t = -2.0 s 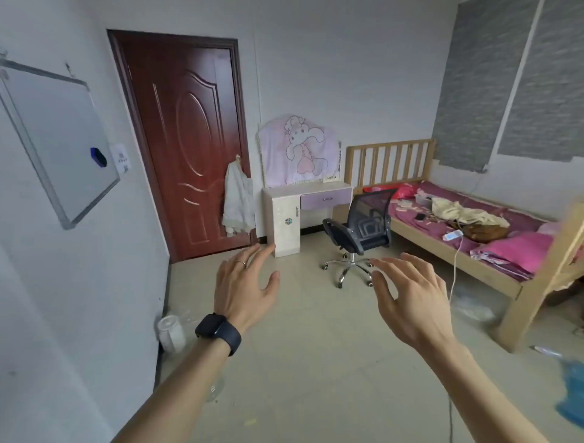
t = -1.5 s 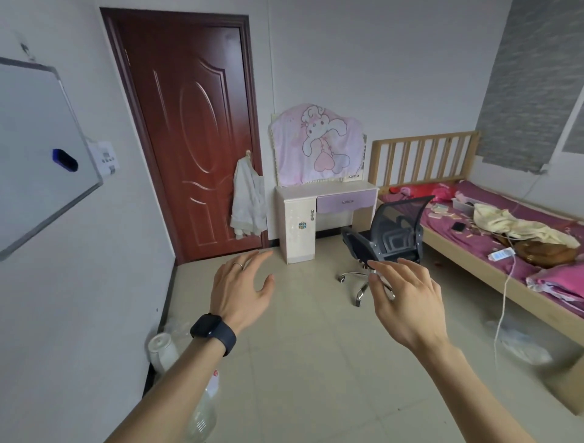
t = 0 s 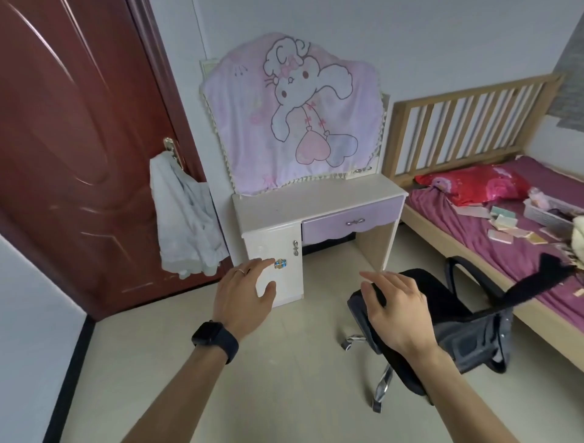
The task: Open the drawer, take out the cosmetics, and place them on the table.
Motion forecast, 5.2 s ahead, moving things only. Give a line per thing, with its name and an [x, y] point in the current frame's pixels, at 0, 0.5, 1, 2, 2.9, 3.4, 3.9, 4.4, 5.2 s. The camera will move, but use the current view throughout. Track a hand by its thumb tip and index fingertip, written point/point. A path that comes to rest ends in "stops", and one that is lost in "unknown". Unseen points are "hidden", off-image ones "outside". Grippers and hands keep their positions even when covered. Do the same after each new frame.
lilac-fronted drawer: [353, 221] [353, 221] [353, 221] [365, 214] [366, 232] [367, 241] [367, 249] stops
silver square compact: hidden hidden hidden hidden hidden [360, 223] [360, 223] [360, 223] [348, 207]
left hand: [270, 284]/[273, 261] [289, 216]/[292, 205] [317, 204]/[320, 200] [328, 210]/[328, 202] [327, 210]/[328, 201] [328, 209]/[329, 201] [327, 211]/[328, 203] [332, 214]/[337, 207] [355, 230]/[363, 229]
right hand: [366, 287]/[361, 275] [344, 219]/[342, 217] [347, 209]/[345, 209] [343, 203]/[347, 216] [347, 222]/[366, 226] [352, 232]/[365, 234] [355, 240]/[361, 240] [354, 236]/[360, 237] [363, 230]/[368, 239]

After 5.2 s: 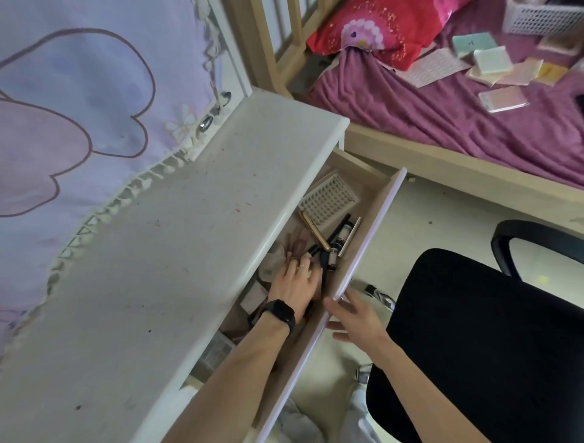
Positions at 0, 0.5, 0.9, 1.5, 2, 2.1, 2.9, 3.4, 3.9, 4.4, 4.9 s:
silver square compact: [263, 290] [226, 301] [136, 326] [138, 339] [131, 352] [106, 362] outside outside outside stops
mauve rectangular palette: hidden hidden hidden [250, 320] [223, 342] [190, 350] [18, 359] [17, 362] [27, 356] stops
left hand: [300, 287]/[312, 267] [248, 318]/[225, 286] [154, 335]/[123, 306] [149, 345]/[120, 324] [140, 362]/[111, 340] [114, 376]/[94, 358] outside outside [17, 435]/outside [257, 380]/[255, 343] [250, 376]/[249, 342]
right hand: [325, 297]/[338, 285] [279, 313]/[281, 301] [237, 314]/[253, 276] [236, 337]/[259, 296] [217, 377]/[242, 324] [187, 374]/[210, 323] [30, 366]/[20, 349] [44, 365]/[12, 355] [61, 385]/[30, 362] [300, 359]/[304, 338] [301, 354]/[300, 337]

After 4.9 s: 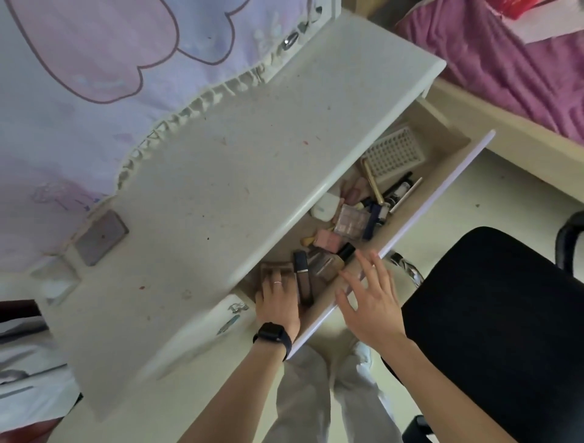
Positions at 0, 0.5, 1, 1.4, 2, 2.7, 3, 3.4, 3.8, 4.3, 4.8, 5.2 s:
small white translucent palette: [272, 271] [284, 280] [296, 289] [295, 281] [276, 256] [67, 327] stops
peach eyeshadow palette: hidden hidden hidden [310, 298] [324, 260] [145, 277] [118, 284] [115, 283] [115, 284] [107, 286] stops
square foundation bottle with black cap: [303, 276] [303, 276] [303, 276] [303, 276] [303, 276] [303, 276] [303, 276] [303, 276] [303, 276] [303, 276] [303, 276] [300, 264]
left hand: [286, 300]/[290, 271] [284, 292]/[284, 283] [280, 305]/[280, 271] [316, 294]/[292, 279] [282, 256]/[283, 249] [79, 321]/[62, 301] [79, 324]/[53, 309] [82, 329]/[58, 310] [88, 330]/[62, 308] [88, 334]/[56, 306] [266, 295]/[273, 275] [318, 280]/[291, 272]
right hand: [342, 290]/[341, 277] [341, 288]/[339, 280] [340, 287]/[337, 282] [331, 283]/[337, 272] [335, 249]/[328, 250] [134, 270]/[134, 263] [114, 278]/[113, 260] [115, 305]/[109, 275] [116, 308]/[110, 277] [115, 302]/[103, 262] [333, 279]/[338, 265] [349, 281]/[352, 272]

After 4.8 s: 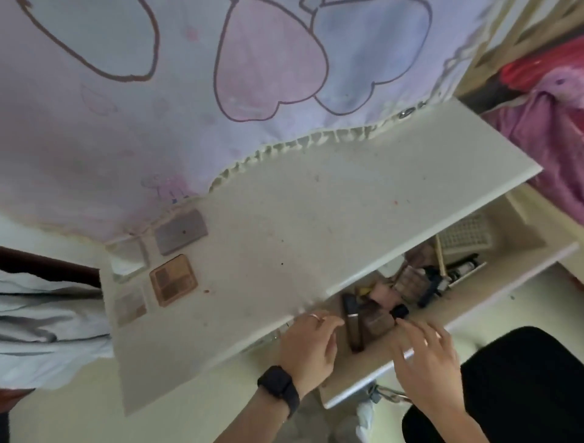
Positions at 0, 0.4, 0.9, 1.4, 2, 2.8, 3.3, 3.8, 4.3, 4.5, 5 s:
square foundation bottle with black cap: [353, 322] [354, 313] [358, 316] [363, 305] [321, 294] [266, 257] [228, 201] [227, 194] [234, 167] [237, 162] [236, 161]
beige foundation bottle with round cap: [383, 321] [383, 321] [383, 321] [383, 321] [363, 337] [357, 299] [277, 208] [273, 207] [278, 211] [277, 210] [271, 198]
left hand: [333, 338]/[343, 320] [369, 334]/[340, 316] [366, 338]/[354, 317] [378, 329]/[368, 311] [334, 313]/[323, 298] [289, 262]/[266, 249] [250, 206]/[230, 200] [239, 212]/[229, 196] [248, 187]/[241, 176] [250, 183]/[243, 172] [250, 219]/[238, 199]
right hand: [396, 341]/[400, 327] [409, 348]/[409, 338] [409, 348]/[408, 338] [404, 331]/[409, 319] [376, 325]/[386, 315] [379, 281]/[372, 275] [278, 197]/[281, 191] [265, 221]/[289, 185] [268, 226]/[281, 209] [271, 227]/[278, 209] [270, 213]/[272, 197]

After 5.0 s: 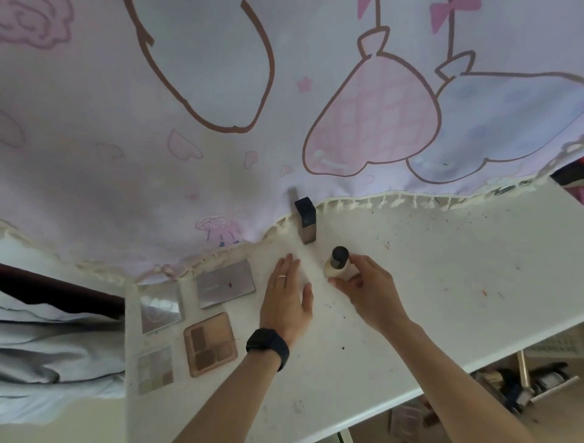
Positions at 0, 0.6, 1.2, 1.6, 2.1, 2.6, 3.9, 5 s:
beige foundation bottle with round cap: [337, 264] [317, 249] stops
clear-lidded rose compact: [405, 421] [405, 421] [405, 421] [405, 421] [407, 416] outside [220, 386] [157, 421]
nine-pan eyeshadow palette: [486, 397] [486, 397] [486, 397] [486, 397] [486, 397] [486, 401] [321, 347] [265, 321]
left hand: [306, 282]/[294, 255] [304, 287]/[295, 260] [324, 320]/[311, 288] outside [398, 436]/[412, 420] outside/[471, 422] [241, 388]/[208, 369] [160, 422]/[140, 401]
right hand: [331, 280]/[336, 261] [312, 263]/[322, 246] [430, 369]/[439, 343] outside outside [500, 428]/[502, 406] [316, 363]/[328, 349] [274, 327]/[278, 301]

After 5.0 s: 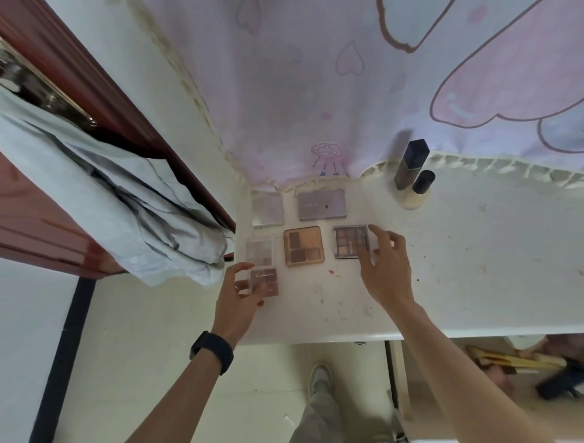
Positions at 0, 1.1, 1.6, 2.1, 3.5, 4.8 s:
clear-lidded rose compact: [264, 282] [255, 293] stops
small pink blush compact: [497, 377] [497, 377] [497, 377] [497, 377] [458, 306] [452, 312]
yellow-handled makeup brushes: [513, 360] [513, 360] [513, 360] [513, 360] [523, 365] [544, 350]
left hand: [265, 284]/[254, 265] [251, 292]/[240, 275] [402, 335]/[416, 315] [469, 391]/[493, 370] [468, 306]/[476, 300] [462, 311]/[488, 317]
right hand: [362, 245]/[369, 226] [350, 311]/[355, 289] [496, 379]/[484, 363] [562, 431]/[543, 430] [527, 380]/[511, 357] [529, 336]/[527, 329]

